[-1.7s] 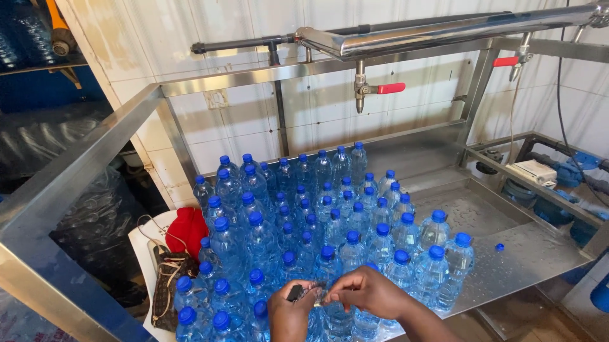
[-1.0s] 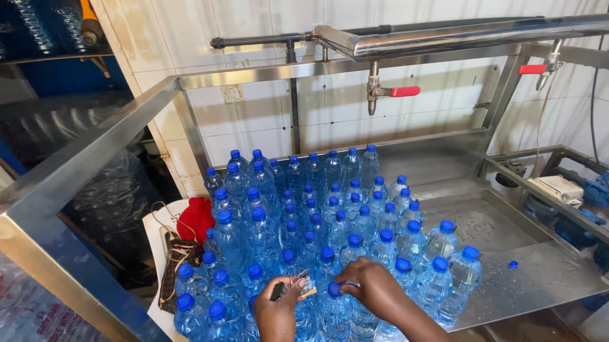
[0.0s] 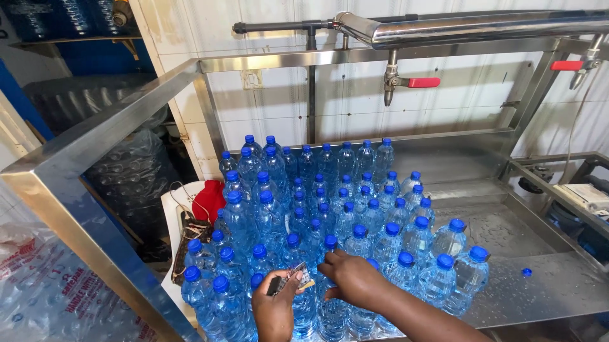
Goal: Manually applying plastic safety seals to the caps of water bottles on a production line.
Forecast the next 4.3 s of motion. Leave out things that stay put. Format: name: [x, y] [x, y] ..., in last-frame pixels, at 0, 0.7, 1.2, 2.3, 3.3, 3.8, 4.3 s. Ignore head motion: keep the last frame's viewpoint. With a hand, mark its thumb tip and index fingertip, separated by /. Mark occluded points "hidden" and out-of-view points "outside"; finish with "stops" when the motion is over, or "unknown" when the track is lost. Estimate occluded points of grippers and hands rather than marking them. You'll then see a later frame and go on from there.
bunch of plastic cap seals: [290, 280] [288, 283] [290, 278] [260, 275] [241, 272] stops
clear plastic cap seal: hidden hidden hidden [284, 272] [305, 267] [301, 270] [301, 270]
left hand: [299, 271]/[299, 277] [296, 271]/[295, 277] [300, 271]/[299, 277] [267, 272]/[268, 271] [249, 262]/[250, 266] stops
right hand: [326, 299]/[322, 272] [347, 284]/[320, 265] [305, 269]/[308, 273] [296, 267]/[282, 262] [307, 263]/[306, 265] [301, 276]/[291, 249] [307, 287]/[293, 259]

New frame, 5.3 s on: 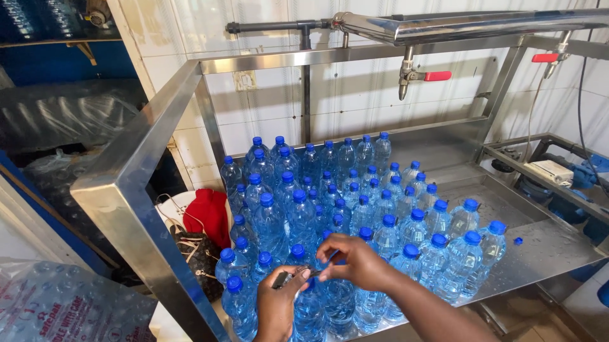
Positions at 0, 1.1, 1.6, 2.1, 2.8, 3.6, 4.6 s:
bunch of plastic cap seals: [290, 277] [254, 273] [260, 278] [262, 280] [285, 278] [268, 283] [271, 284]
clear plastic cap seal: [316, 271] [299, 248] [294, 251] hidden hidden hidden hidden
left hand: [306, 268]/[307, 269] [260, 259]/[260, 264] [267, 265]/[264, 271] [275, 269]/[271, 273] [293, 272]/[292, 275] [276, 270]/[275, 280] [279, 273]/[280, 277]
right hand: [318, 278]/[319, 261] [302, 249]/[297, 242] [302, 259]/[288, 254] [286, 267]/[281, 258] [303, 265]/[302, 269] [303, 269]/[302, 267] [286, 269]/[283, 274]

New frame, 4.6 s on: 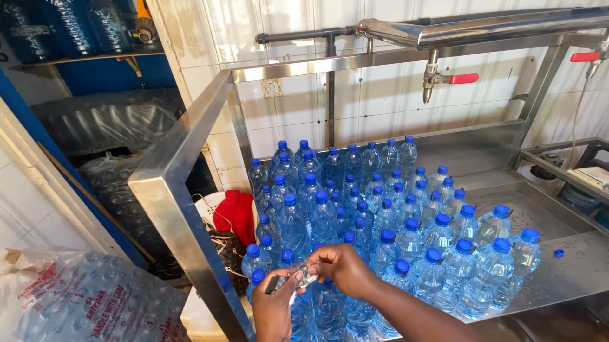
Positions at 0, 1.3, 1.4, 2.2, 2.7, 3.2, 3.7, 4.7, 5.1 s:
bunch of plastic cap seals: [291, 279] [256, 285] [254, 287] [255, 288] [268, 286] [274, 285] [272, 287] [257, 296] [239, 308]
clear plastic cap seal: [309, 269] [293, 281] [292, 281] hidden hidden hidden hidden hidden hidden
clear plastic cap seal: hidden hidden hidden hidden hidden [293, 273] [288, 281] [290, 250] [290, 257]
left hand: [300, 270]/[300, 274] [260, 274]/[259, 272] [259, 274]/[258, 273] [262, 276]/[261, 275] [281, 274]/[280, 277] [283, 271]/[284, 277] [279, 275]/[281, 276] [264, 283]/[262, 281] [252, 296]/[250, 290]
right hand: [306, 266]/[303, 271] [292, 282]/[286, 275] [288, 282]/[283, 280] [296, 307]/[279, 279] [283, 271]/[286, 268] [287, 270]/[289, 270] [298, 280]/[282, 276] [288, 256]/[286, 249] [297, 263]/[280, 259]

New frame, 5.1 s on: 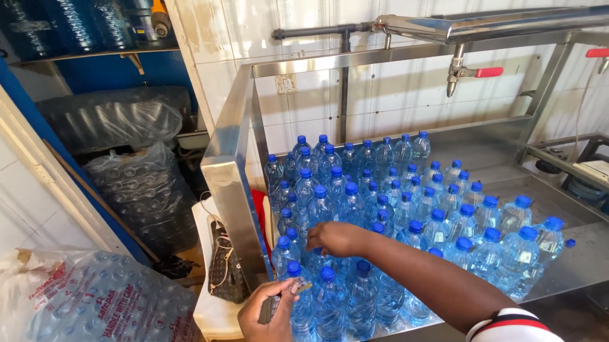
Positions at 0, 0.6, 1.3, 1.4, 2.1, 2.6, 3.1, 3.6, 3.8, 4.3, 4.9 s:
bunch of plastic cap seals: [284, 296] [273, 304] [285, 296] [285, 298] [256, 299] [257, 311] [262, 310] [266, 305] [278, 298] [278, 307] [253, 313]
clear plastic cap seal: hidden hidden [308, 285] [309, 286] [307, 260] [295, 264] [293, 271] hidden hidden hidden hidden
clear plastic cap seal: hidden hidden hidden hidden hidden hidden hidden hidden [290, 280] [299, 275] [281, 233]
left hand: [296, 284]/[293, 279] [294, 292]/[290, 291] [296, 287]/[296, 285] [298, 292]/[296, 286] [265, 284]/[264, 281] [263, 293]/[263, 293] [268, 291]/[268, 293] [280, 287]/[280, 290] [283, 286]/[282, 291] [287, 287]/[287, 296] [260, 293]/[261, 303]
right hand: [324, 255]/[307, 251] [293, 308]/[294, 288] [307, 279]/[304, 281] [307, 283]/[312, 281] [311, 266]/[305, 257] [292, 257]/[293, 256] [297, 284]/[284, 273] [284, 283]/[285, 285] [290, 271]/[286, 276] [310, 263]/[294, 268] [278, 236]/[278, 229]

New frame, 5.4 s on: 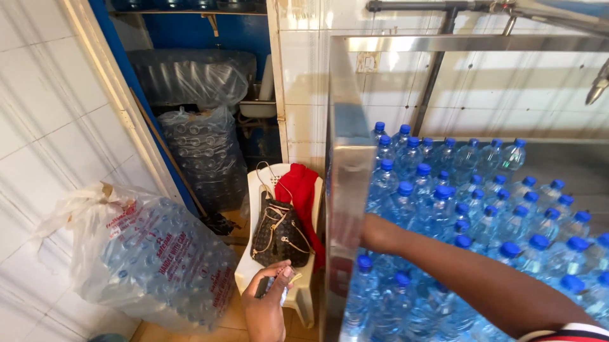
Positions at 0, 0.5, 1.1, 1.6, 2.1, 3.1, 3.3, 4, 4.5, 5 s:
bunch of plastic cap seals: [276, 283] [260, 244] [267, 215] [316, 206] [324, 190] [335, 185] [336, 183] [314, 173] [310, 174] [312, 163]
clear plastic cap seal: hidden hidden [281, 227] [321, 218] [430, 204] [422, 198] hidden hidden hidden hidden
left hand: [289, 267]/[289, 275] [278, 240]/[275, 248] [281, 221]/[281, 223] [323, 212]/[328, 217] [333, 185]/[338, 194] [334, 181]/[347, 184] [331, 174]/[353, 183] [317, 174]/[334, 187] [315, 173]/[322, 191] [311, 168]/[330, 170]
right hand: [344, 241]/[344, 240] [270, 256]/[285, 237] [288, 228]/[288, 226] [318, 220]/[322, 219] [427, 202]/[436, 208] [416, 183]/[443, 197] [358, 168]/[372, 162] [307, 166]/[311, 164] [311, 171]/[307, 169] [334, 174]/[332, 174]

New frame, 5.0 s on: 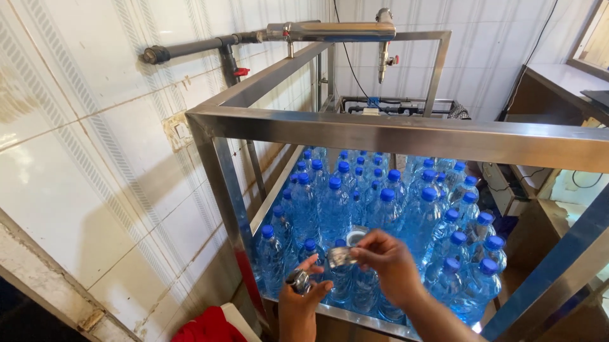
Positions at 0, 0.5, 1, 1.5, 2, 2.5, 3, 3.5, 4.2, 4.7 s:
bunch of plastic cap seals: [300, 280] [316, 290] [328, 289] [332, 288] [329, 287] [329, 286] [331, 288] [323, 288] stops
clear plastic cap seal: hidden hidden [350, 285] [438, 193] [429, 189] [428, 195] [428, 195] [428, 195] [428, 195] hidden
clear plastic cap seal: hidden hidden hidden hidden hidden hidden hidden [342, 280] [386, 212] [385, 191]
left hand: [330, 279]/[317, 261] [334, 285]/[332, 287] [342, 288]/[341, 295] [345, 282]/[339, 290] [341, 280]/[336, 288] [339, 280]/[337, 284] [341, 283]/[341, 290] [339, 283]/[339, 286] [335, 281]/[335, 292] [332, 283]/[332, 292]
right hand: [359, 252]/[363, 252] [338, 286]/[343, 283] [358, 284]/[356, 285] [441, 195]/[438, 190] [431, 185]/[427, 184] [434, 201]/[424, 180] [417, 208]/[420, 184] [348, 276]/[345, 279] [394, 219]/[385, 212] [383, 184]/[384, 183]

